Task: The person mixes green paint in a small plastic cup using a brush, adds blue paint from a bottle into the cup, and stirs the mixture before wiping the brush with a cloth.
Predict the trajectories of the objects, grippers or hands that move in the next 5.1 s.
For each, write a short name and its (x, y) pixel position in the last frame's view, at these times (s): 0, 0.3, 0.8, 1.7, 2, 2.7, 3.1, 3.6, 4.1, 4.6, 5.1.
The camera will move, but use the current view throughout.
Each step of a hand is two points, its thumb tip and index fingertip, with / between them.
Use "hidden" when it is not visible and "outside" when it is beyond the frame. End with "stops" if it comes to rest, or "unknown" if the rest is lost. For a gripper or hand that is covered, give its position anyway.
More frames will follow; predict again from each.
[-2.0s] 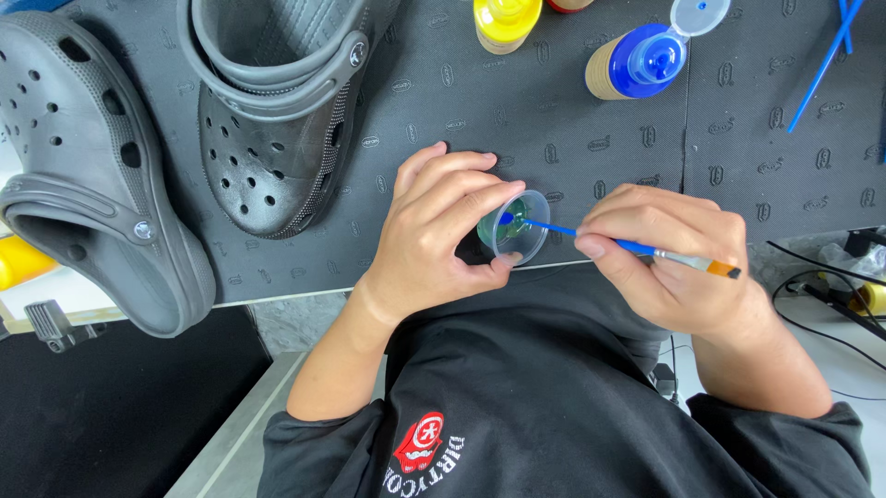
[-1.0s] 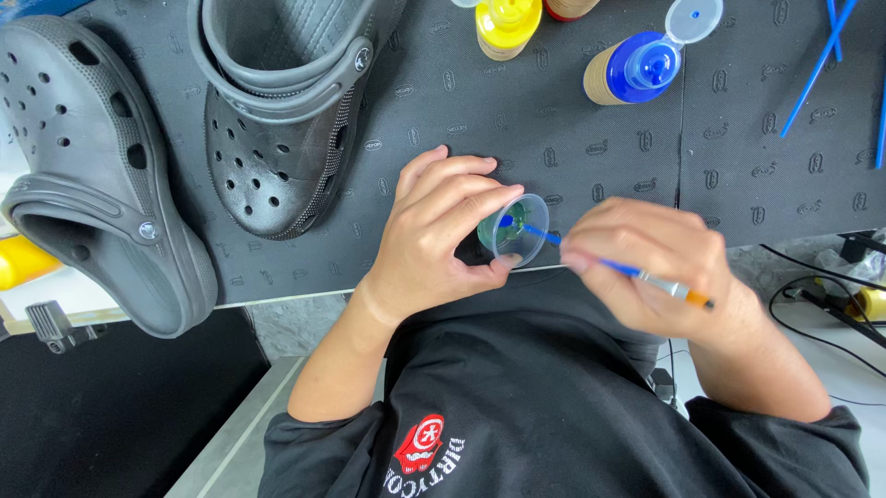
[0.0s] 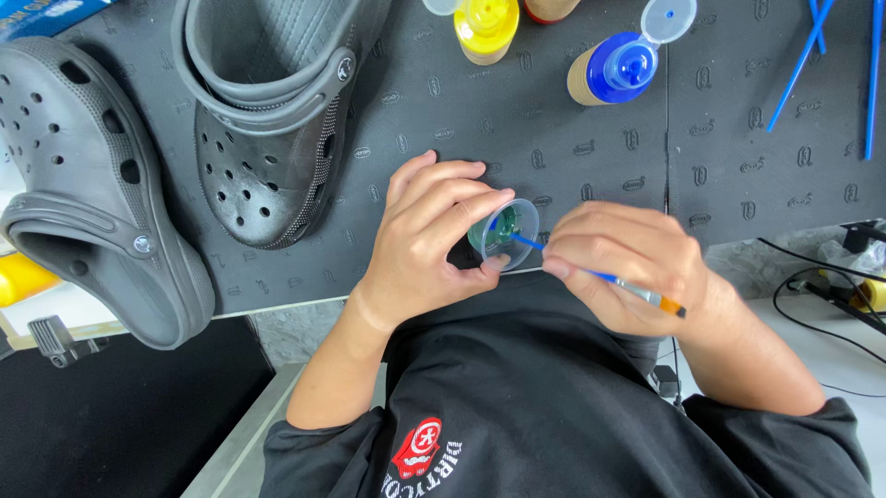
blue-handled flat paintbrush: (595, 274) (605, 260) (594, 274) (597, 264) (590, 274) (613, 254) (615, 249) (608, 255) (614, 260) (616, 241) (611, 242)
right hand: (547, 257)/(557, 253) (559, 242)/(563, 241) (549, 260)/(553, 253) (555, 249)/(557, 243) (550, 258)/(548, 255) (561, 233)/(569, 232) (563, 229)/(573, 229) (559, 246)/(565, 242) (565, 249)/(573, 246) (564, 229)/(571, 227) (549, 230)/(563, 227)

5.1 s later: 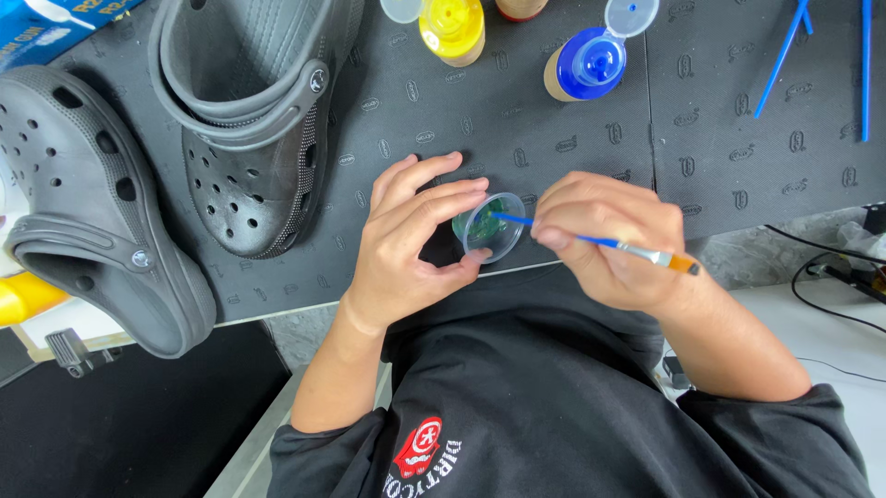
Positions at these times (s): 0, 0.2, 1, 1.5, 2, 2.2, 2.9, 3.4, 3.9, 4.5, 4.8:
blue-handled flat paintbrush: (594, 239) (595, 239) (587, 249) (582, 254) (583, 252) (581, 252) (591, 250) (590, 239) (578, 255) (582, 234) (580, 233)
right hand: (532, 230)/(545, 226) (534, 227)/(547, 223) (530, 234)/(540, 232) (529, 238)/(543, 234) (531, 247)/(541, 244) (531, 247)/(538, 246) (542, 243)/(546, 242) (544, 227)/(548, 235) (528, 251)/(535, 249) (526, 225)/(540, 227) (527, 225)/(535, 231)

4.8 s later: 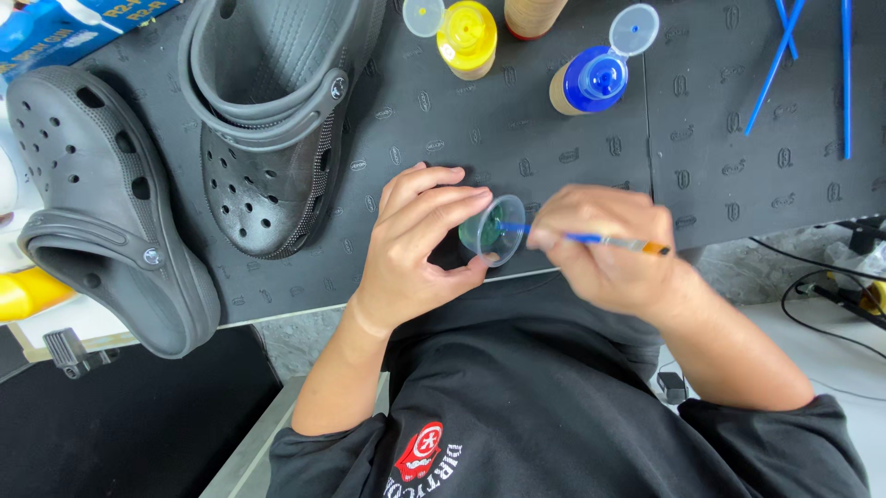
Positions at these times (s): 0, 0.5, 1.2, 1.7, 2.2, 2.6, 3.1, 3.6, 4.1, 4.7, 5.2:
blue-handled flat paintbrush: (583, 237) (575, 246) (595, 236) (591, 237) (576, 231) (580, 229) (578, 237) (574, 226) (572, 259) (574, 277) (586, 254)
left hand: (486, 256)/(485, 200) (486, 254)/(487, 198) (493, 257)/(480, 196) (490, 256)/(483, 191) (481, 254)/(481, 189) (481, 257)/(486, 185) (483, 252)/(486, 191) (480, 259)/(482, 197) (488, 263)/(479, 208) (490, 264)/(479, 213) (488, 267)/(481, 220)
right hand: (534, 229)/(541, 234) (529, 241)/(542, 242) (552, 224)/(556, 227) (545, 225)/(552, 230) (530, 228)/(537, 220) (531, 229)/(538, 220) (540, 241)/(544, 236) (533, 224)/(535, 213) (535, 251)/(538, 246) (537, 273)/(537, 260) (547, 245)/(550, 237)

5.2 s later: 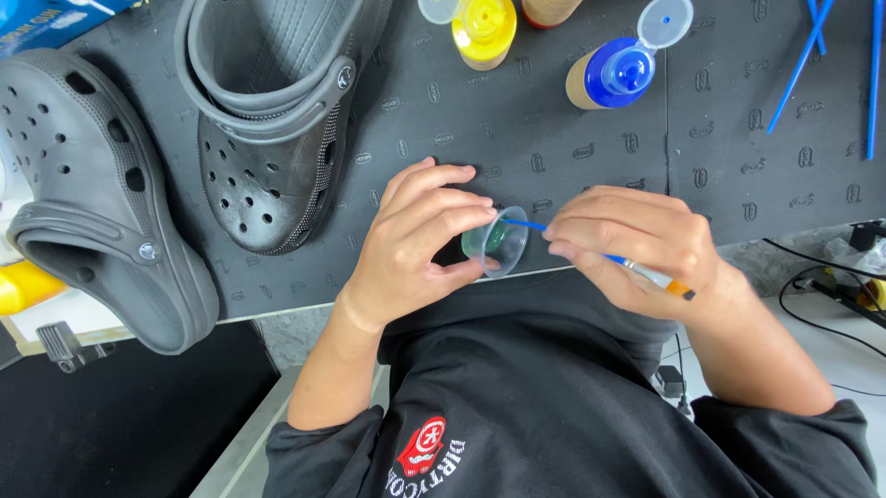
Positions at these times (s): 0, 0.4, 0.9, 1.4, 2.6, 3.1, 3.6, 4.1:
blue-handled flat paintbrush: (598, 255) (602, 254) (603, 274) (603, 270) (587, 283) (590, 269) (593, 267) (589, 254)
left hand: (493, 263)/(488, 216) (494, 264)/(490, 215) (495, 261)/(486, 213) (495, 263)/(486, 217) (495, 267)/(488, 216) (494, 265)/(490, 215) (490, 262)/(487, 204) (485, 256)/(484, 189)
right hand: (557, 244)/(560, 236) (567, 245)/(562, 241) (552, 251)/(552, 245) (551, 247)/(550, 244) (544, 270)/(544, 260) (558, 261)/(551, 255) (550, 258)/(550, 238) (552, 246)/(549, 234)

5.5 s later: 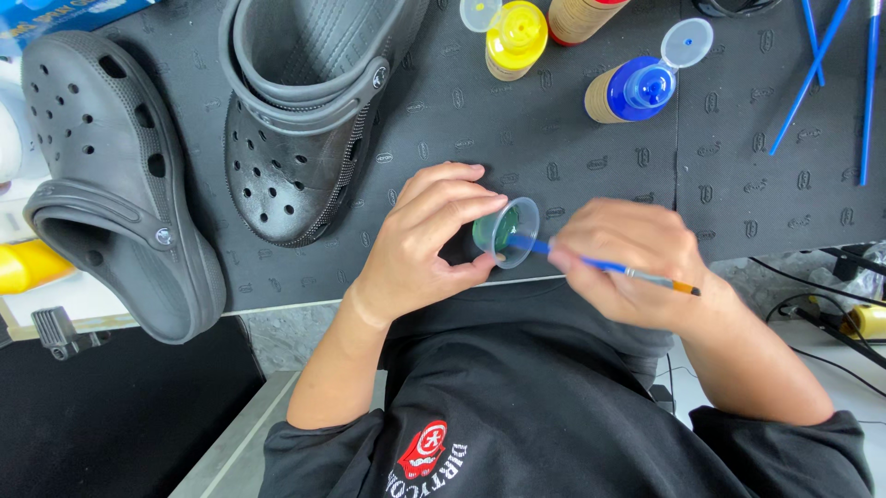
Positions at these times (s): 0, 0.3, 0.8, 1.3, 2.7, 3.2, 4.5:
blue-handled flat paintbrush: (602, 264) (601, 258) (602, 263) (617, 255) (614, 271) (609, 288) (604, 279)
right hand: (556, 254)/(566, 252) (561, 251)/(563, 243) (562, 249)/(567, 243) (573, 229)/(581, 230) (574, 251)/(571, 243) (567, 272)/(564, 265) (563, 261)/(563, 248)

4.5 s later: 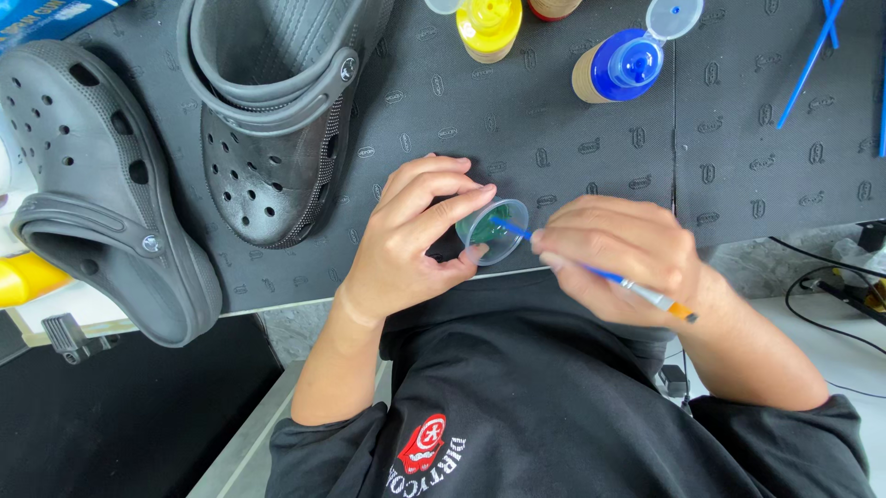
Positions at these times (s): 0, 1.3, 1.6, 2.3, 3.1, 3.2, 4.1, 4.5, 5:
blue-handled flat paintbrush: (591, 268) (605, 245) (605, 269) (587, 263) (587, 249) (592, 242) (648, 209) (678, 218) (642, 197)
left hand: (476, 247)/(491, 193) (480, 244)/(490, 191) (480, 244)/(487, 192) (485, 246)/(481, 196) (480, 248)/(481, 198) (477, 248)/(479, 199) (489, 271)/(475, 208) (492, 255)/(472, 199) (496, 255)/(467, 197)
right hand: (550, 250)/(546, 238) (556, 230)/(561, 225) (553, 235)/(564, 231) (539, 251)/(548, 249) (537, 241)/(545, 240) (542, 231)/(547, 233) (622, 210)/(601, 211) (654, 210)/(625, 218) (613, 193)/(591, 193)

